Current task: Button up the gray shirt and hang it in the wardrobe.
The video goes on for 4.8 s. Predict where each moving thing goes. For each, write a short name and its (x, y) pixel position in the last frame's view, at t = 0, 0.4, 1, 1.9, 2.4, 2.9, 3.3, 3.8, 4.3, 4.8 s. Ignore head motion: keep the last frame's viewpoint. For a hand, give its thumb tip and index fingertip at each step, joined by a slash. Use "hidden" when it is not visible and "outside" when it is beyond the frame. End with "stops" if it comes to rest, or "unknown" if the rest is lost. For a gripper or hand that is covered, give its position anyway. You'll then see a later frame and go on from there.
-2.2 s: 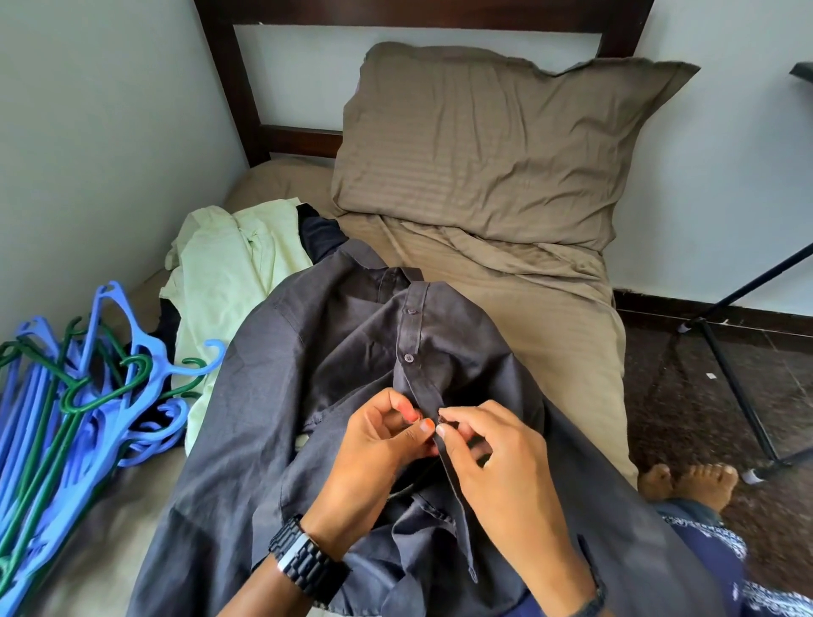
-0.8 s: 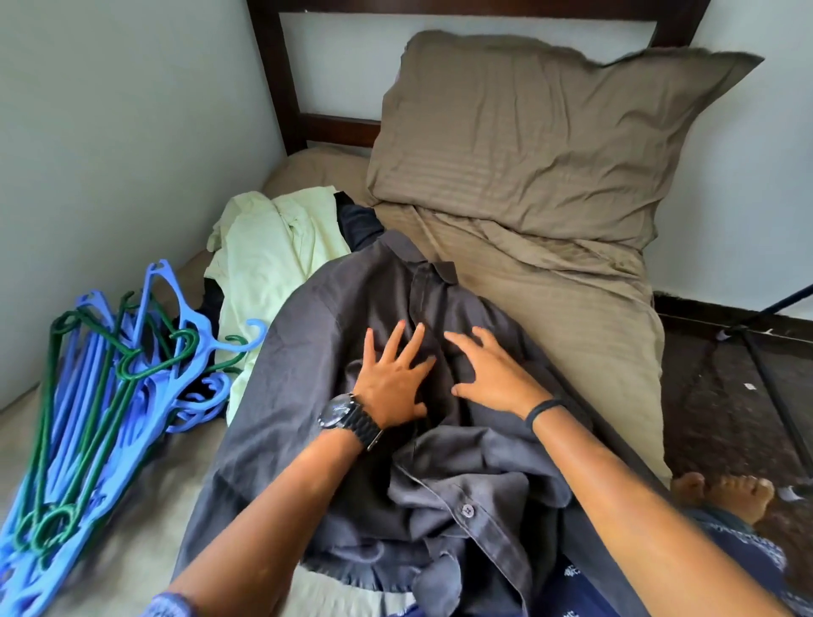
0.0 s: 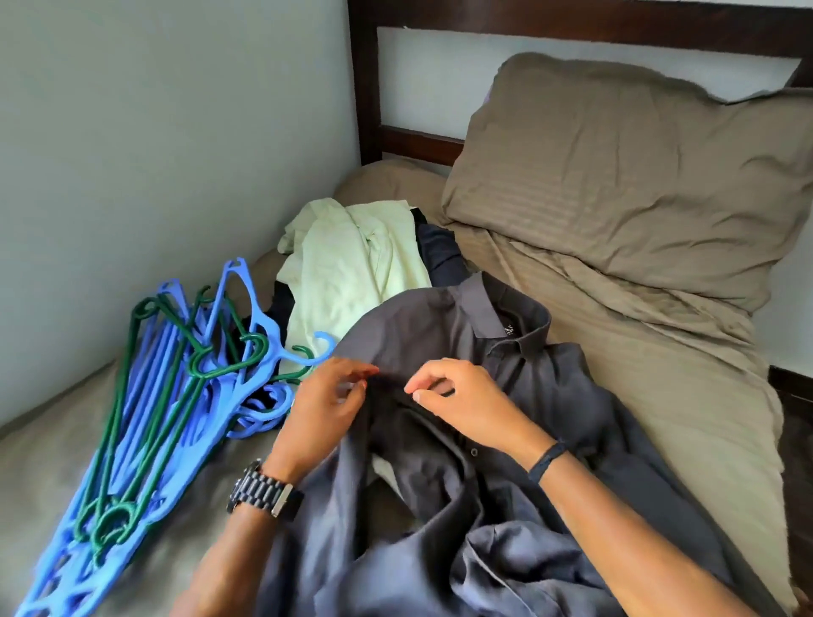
gray button-up shirt: (470, 471) (470, 471) (470, 471) (470, 471) (482, 419) (486, 420) (504, 407) (476, 412) (478, 420) (483, 412)
blue plastic hanger: (232, 385) (233, 372) (258, 352) (373, 311) (593, 249) (645, 280) (581, 270) (482, 256) (480, 263) (468, 255)
left hand: (361, 382)/(380, 371) (216, 427)/(192, 410) (216, 390)/(188, 386) (324, 329)/(315, 320) (490, 292)/(484, 277) (449, 284)/(447, 281) (496, 256)/(491, 254) (454, 257)/(467, 231) (478, 245)/(471, 238) (461, 235)/(452, 230)
right hand: (414, 392)/(404, 394) (259, 416)/(251, 374) (305, 335)/(301, 315) (394, 316)/(386, 305) (600, 209)/(625, 257) (613, 236)/(663, 270) (558, 230)/(607, 267) (554, 263)/(561, 260) (557, 331)/(562, 330) (601, 304)/(595, 300)

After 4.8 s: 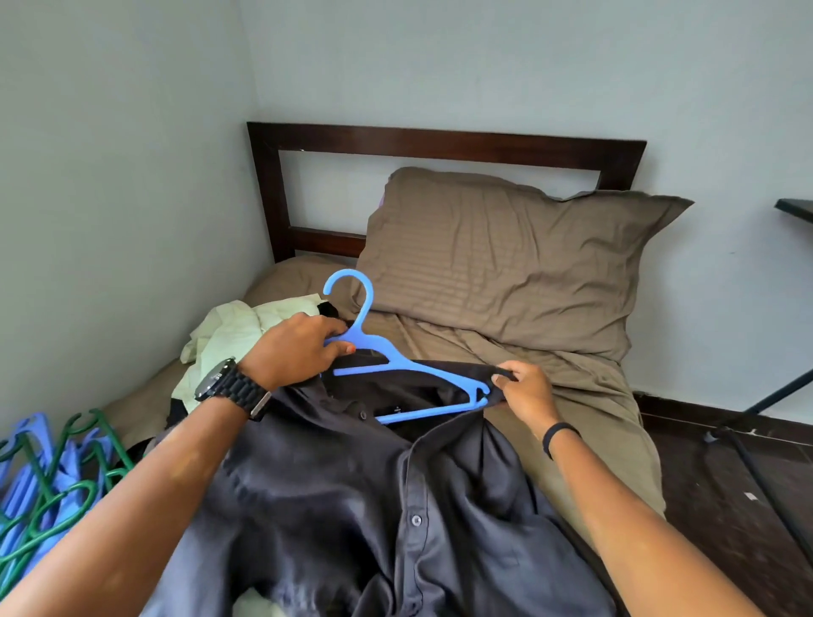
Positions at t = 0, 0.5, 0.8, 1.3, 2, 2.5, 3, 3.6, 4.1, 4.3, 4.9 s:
gray button-up shirt: (394, 515) (398, 503) (393, 496) (391, 497) (392, 505) (391, 507) (394, 509) (395, 515) (401, 522) (400, 527) (399, 530)
blue plastic hanger: (362, 356) (356, 355) (375, 344) (370, 362) stops
left hand: (352, 339)/(347, 334) (348, 334)/(333, 336) (372, 331)/(365, 328) (362, 338)/(341, 340) (382, 377)/(364, 382) (351, 366)/(346, 358) (369, 405)/(359, 408) (365, 408)/(365, 411) (370, 418)/(375, 421) (376, 416)/(380, 418) (384, 423)/(384, 423)
right hand: (495, 380)/(488, 378) (476, 363)/(473, 366) (420, 387)/(426, 375) (404, 390)/(408, 388) (393, 388)/(396, 381) (400, 405)/(401, 404) (389, 413)/(386, 402) (382, 423)/(381, 410) (390, 421)/(380, 413) (386, 421)/(382, 411) (388, 420)/(391, 411)

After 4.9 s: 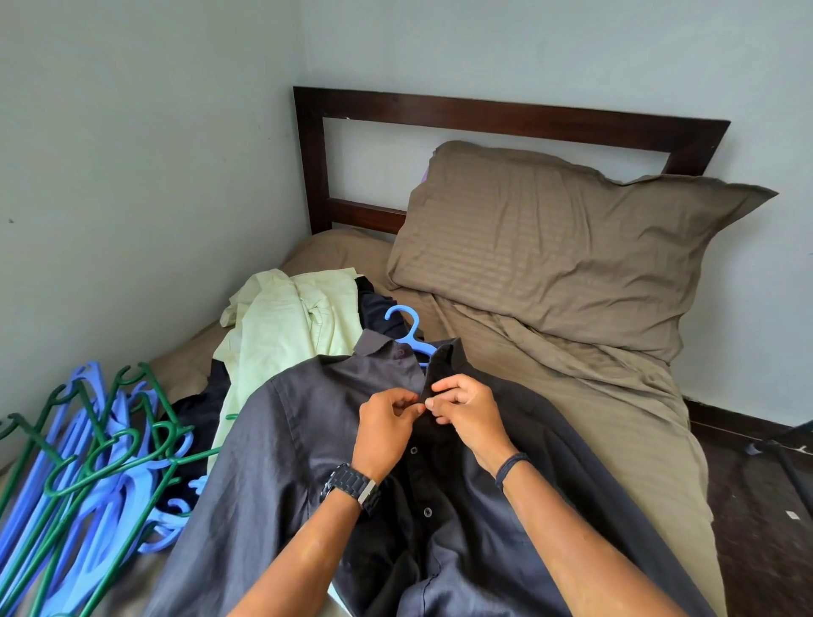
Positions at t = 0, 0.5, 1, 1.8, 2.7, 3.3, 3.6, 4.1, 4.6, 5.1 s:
gray button-up shirt: (426, 509) (428, 516) (425, 490) (422, 477) (423, 486) (424, 482) stops
left hand: (422, 403)/(422, 403) (413, 440)/(405, 438) (396, 384)/(400, 379) (408, 363)/(410, 370) (412, 374)/(413, 371) (417, 378)/(413, 373) (424, 383)/(422, 369) (418, 380)/(415, 372) (411, 376)/(408, 373) (412, 382)/(405, 373)
right hand: (426, 400)/(430, 391) (428, 444)/(427, 446) (427, 388)/(414, 363) (440, 391)/(438, 375) (426, 385)/(434, 369) (427, 380)/(437, 368) (425, 376)/(439, 365) (432, 378)/(438, 360) (426, 378)/(436, 363) (439, 377)/(424, 379)

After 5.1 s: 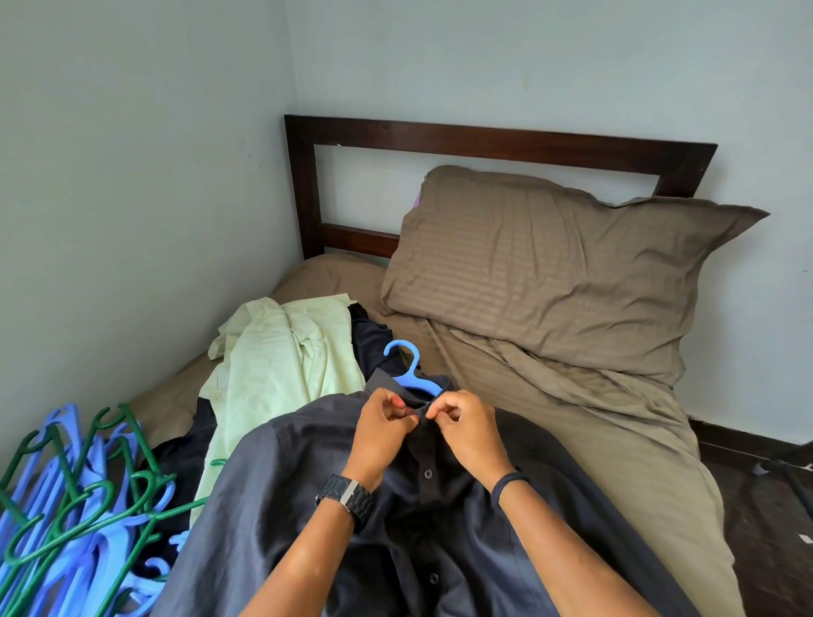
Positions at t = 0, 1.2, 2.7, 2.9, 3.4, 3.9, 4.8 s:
gray button-up shirt: (429, 528) (466, 472) outside outside outside hidden hidden
blue plastic hanger: (410, 380) (501, 315) hidden hidden hidden hidden hidden
left hand: (410, 420)/(402, 411) (481, 316)/(470, 301) outside outside outside unknown
right hand: (438, 413)/(423, 417) (524, 350)/(528, 335) unknown

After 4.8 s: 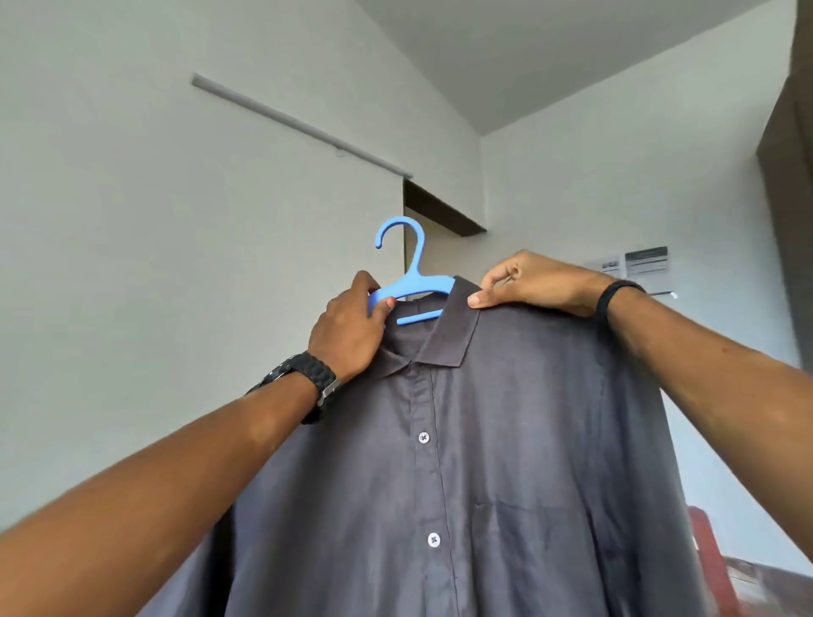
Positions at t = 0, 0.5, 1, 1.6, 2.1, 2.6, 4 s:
gray button-up shirt: (451, 471) (703, 260) outside outside outside outside outside
blue plastic hanger: (412, 289) (654, 178) outside outside outside outside outside
left hand: (389, 295)/(379, 299) (634, 169)/(628, 176) outside outside outside outside outside
right hand: (468, 303)/(485, 314) (754, 144)/(740, 165) outside outside outside outside outside

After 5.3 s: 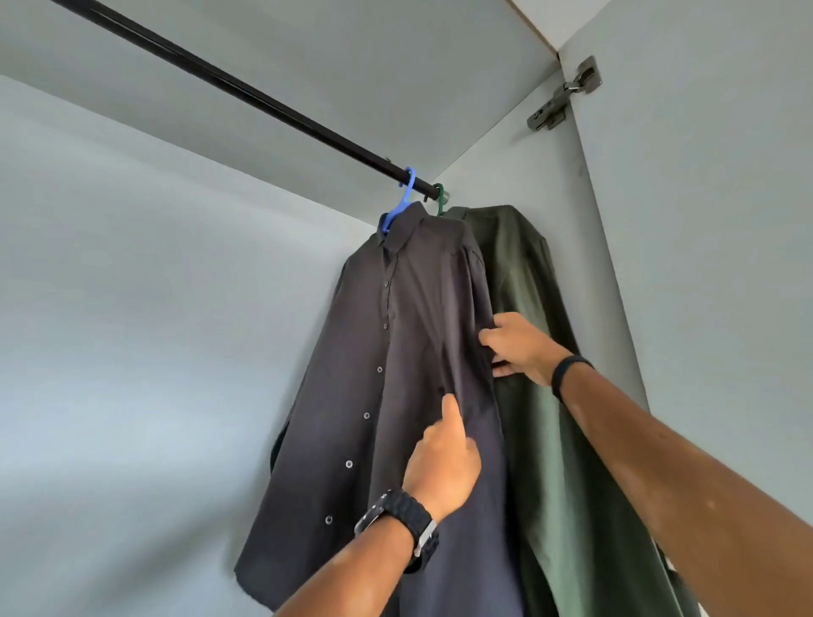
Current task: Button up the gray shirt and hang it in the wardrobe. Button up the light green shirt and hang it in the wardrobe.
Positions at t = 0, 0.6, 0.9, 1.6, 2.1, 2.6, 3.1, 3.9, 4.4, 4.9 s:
gray button-up shirt: (394, 420) (422, 446) (529, 551) hidden hidden hidden hidden hidden hidden hidden
left hand: (458, 436)/(450, 393) outside unknown
right hand: (476, 336)/(471, 336) (478, 615)/outside outside unknown

